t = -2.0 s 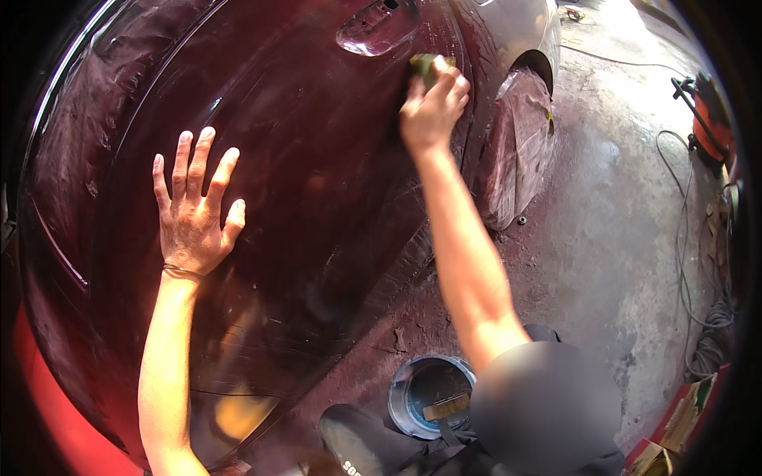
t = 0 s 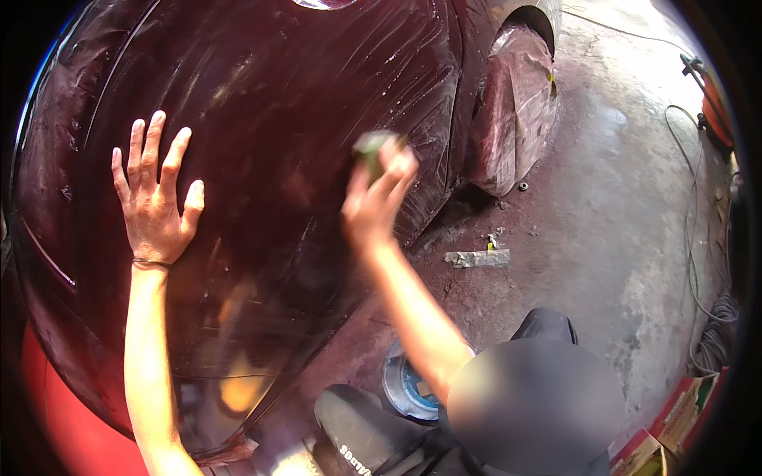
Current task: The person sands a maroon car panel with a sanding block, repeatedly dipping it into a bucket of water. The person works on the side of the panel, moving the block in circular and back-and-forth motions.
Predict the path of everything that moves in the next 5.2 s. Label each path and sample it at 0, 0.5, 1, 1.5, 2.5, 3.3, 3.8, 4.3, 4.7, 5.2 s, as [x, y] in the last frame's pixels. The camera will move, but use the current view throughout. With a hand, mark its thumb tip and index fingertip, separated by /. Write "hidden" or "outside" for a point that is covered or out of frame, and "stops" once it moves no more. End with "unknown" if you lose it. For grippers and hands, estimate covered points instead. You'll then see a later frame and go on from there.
yellow-green sanding block with sandpaper: [375, 152] [354, 221] [353, 242] [361, 246] [422, 162] [451, 39] [387, 64] [315, 58] [378, 9] [370, 55]
right hand: [360, 168]/[387, 145] [344, 222]/[371, 201] [344, 244]/[369, 226] [350, 251]/[374, 232] [421, 160]/[441, 139] [438, 60]/[452, 36] [383, 81]/[399, 50] [319, 72]/[328, 35] [364, 32]/[386, 4] [352, 82]/[378, 47]

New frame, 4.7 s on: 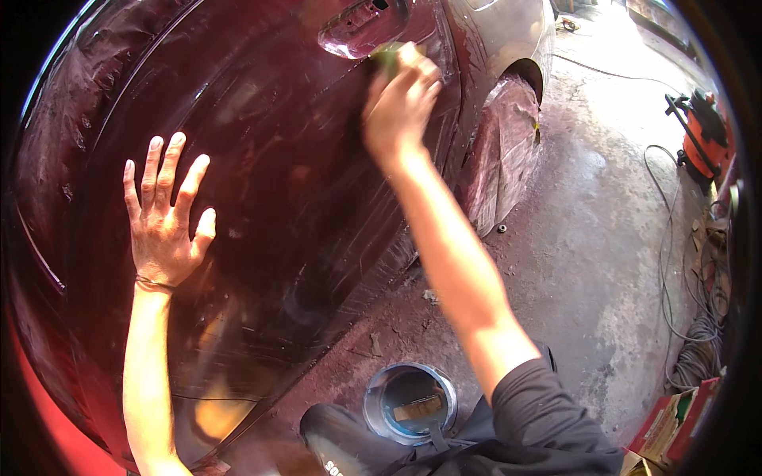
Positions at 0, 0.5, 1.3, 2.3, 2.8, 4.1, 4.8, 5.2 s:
yellow-green sanding block with sandpaper: [392, 58] [379, 104] [433, 98] [447, 95] [452, 100] [425, 43] [353, 81] [415, 63]
right hand: [375, 79]/[400, 54] [359, 127]/[388, 98] [414, 113]/[439, 94] [436, 111]/[459, 91] [441, 116]/[463, 96] [416, 59]/[438, 35] [336, 105]/[358, 73] [392, 81]/[421, 60]

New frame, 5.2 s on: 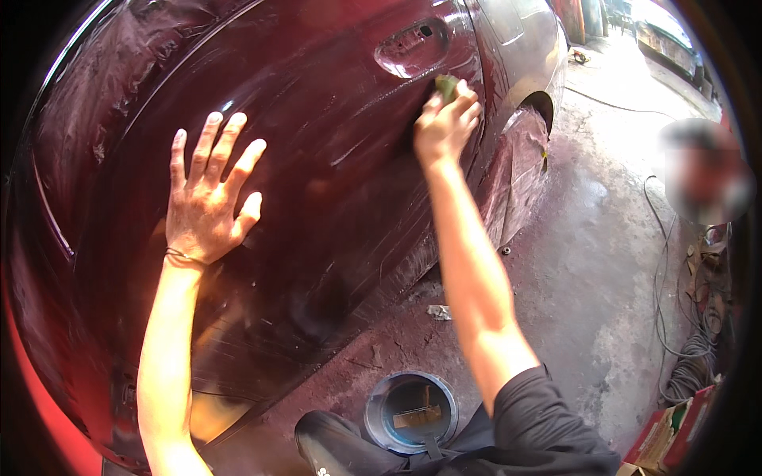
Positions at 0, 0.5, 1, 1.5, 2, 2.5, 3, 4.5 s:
yellow-green sanding block with sandpaper: [446, 88] [401, 392] [375, 330] [318, 175] [378, 90] [402, 113] [409, 109] [349, 90]
left hand: [247, 193]/[258, 141] [343, 283]/[345, 262] [422, 433]/[424, 430] [243, 141]/[265, 116] [336, 42]/[369, 18] [337, 46]/[370, 21] [330, 46]/[363, 23] [320, 54]/[354, 28]
right hand: [425, 101]/[453, 85] [396, 396]/[402, 375] [433, 414]/[441, 403] [300, 185]/[341, 172] [344, 102]/[385, 88] [374, 116]/[409, 116] [379, 109]/[413, 101] [338, 96]/[370, 72]

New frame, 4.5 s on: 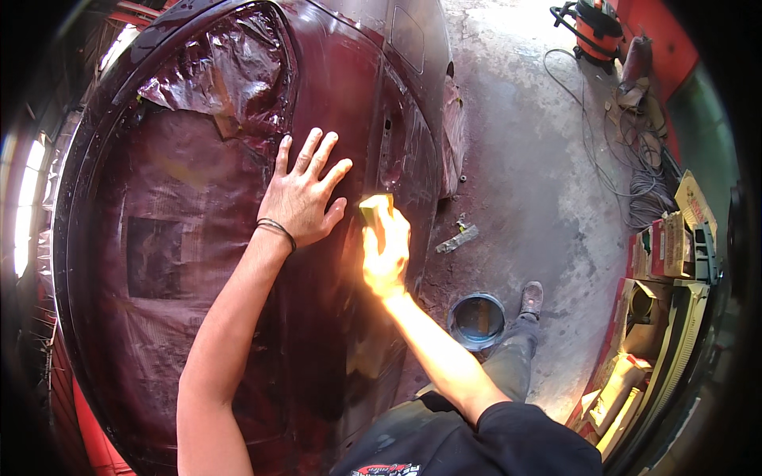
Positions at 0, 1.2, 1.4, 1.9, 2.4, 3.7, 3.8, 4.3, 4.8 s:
yellow-green sanding block with sandpaper: [376, 212] [387, 73] [418, 120] [424, 131] [404, 122] [388, 86] [378, 157] [381, 158] [417, 143]
left hand: [340, 199]/[346, 160] [339, 221]/[346, 181] [337, 221]/[346, 180] [331, 222]/[343, 180] [333, 222]/[343, 180] stops
right hand: [369, 217]/[382, 192] [379, 79]/[402, 68] [407, 118]/[428, 115] [409, 130]/[427, 129] [392, 131]/[414, 122] [378, 101]/[396, 84] [367, 171]/[386, 146] [371, 170]/[392, 144] [403, 141]/[422, 137]

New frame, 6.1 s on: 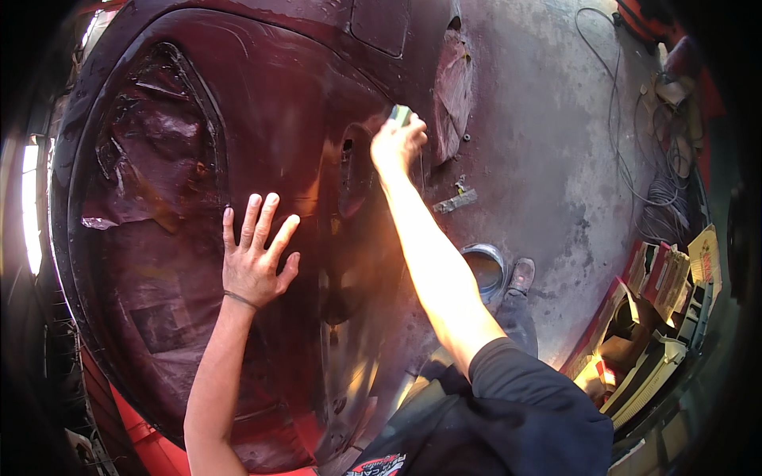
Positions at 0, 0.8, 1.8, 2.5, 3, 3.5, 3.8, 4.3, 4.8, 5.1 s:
yellow-green sanding block with sandpaper: [401, 117] [403, 125] [369, 210] [340, 255] [376, 242] [392, 233] [355, 280] [350, 262] [357, 264] [364, 253]
right hand: [386, 125]/[414, 116] [392, 132]/[413, 117] [361, 222]/[378, 205] [335, 266]/[347, 253] [369, 252]/[385, 236] [384, 240]/[401, 226] [349, 290]/[361, 278] [346, 273]/[354, 265] [351, 275]/[363, 264] [356, 266]/[370, 250]

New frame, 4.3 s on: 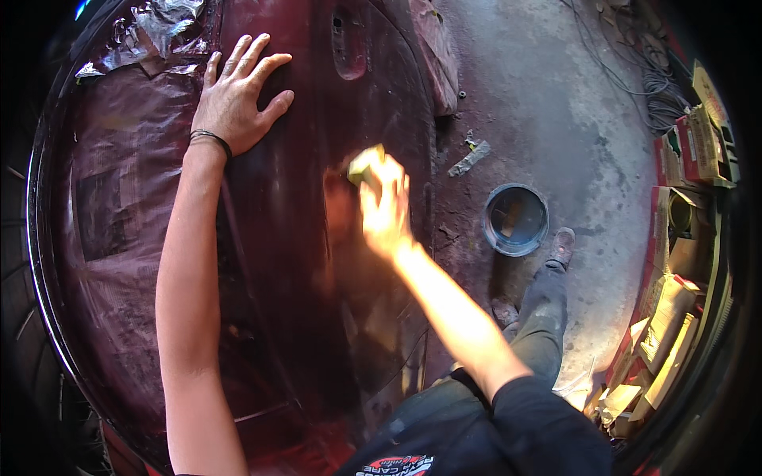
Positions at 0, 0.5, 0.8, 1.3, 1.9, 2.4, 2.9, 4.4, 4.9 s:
yellow-green sanding block with sandpaper: [366, 165] [375, 173] [383, 163] [409, 135] [654, 104] outside outside outside outside
left hand: [284, 92]/[283, 55] [284, 94]/[284, 57] [290, 88]/[290, 53] [289, 110]/[291, 70] [305, 109]/[299, 74] [465, 55]/[461, 54] outside outside outside
right hand: [363, 187]/[371, 162] [370, 194]/[382, 168] [375, 183]/[389, 158] [402, 127]/[403, 124] [662, 96]/[650, 97] outside outside outside outside

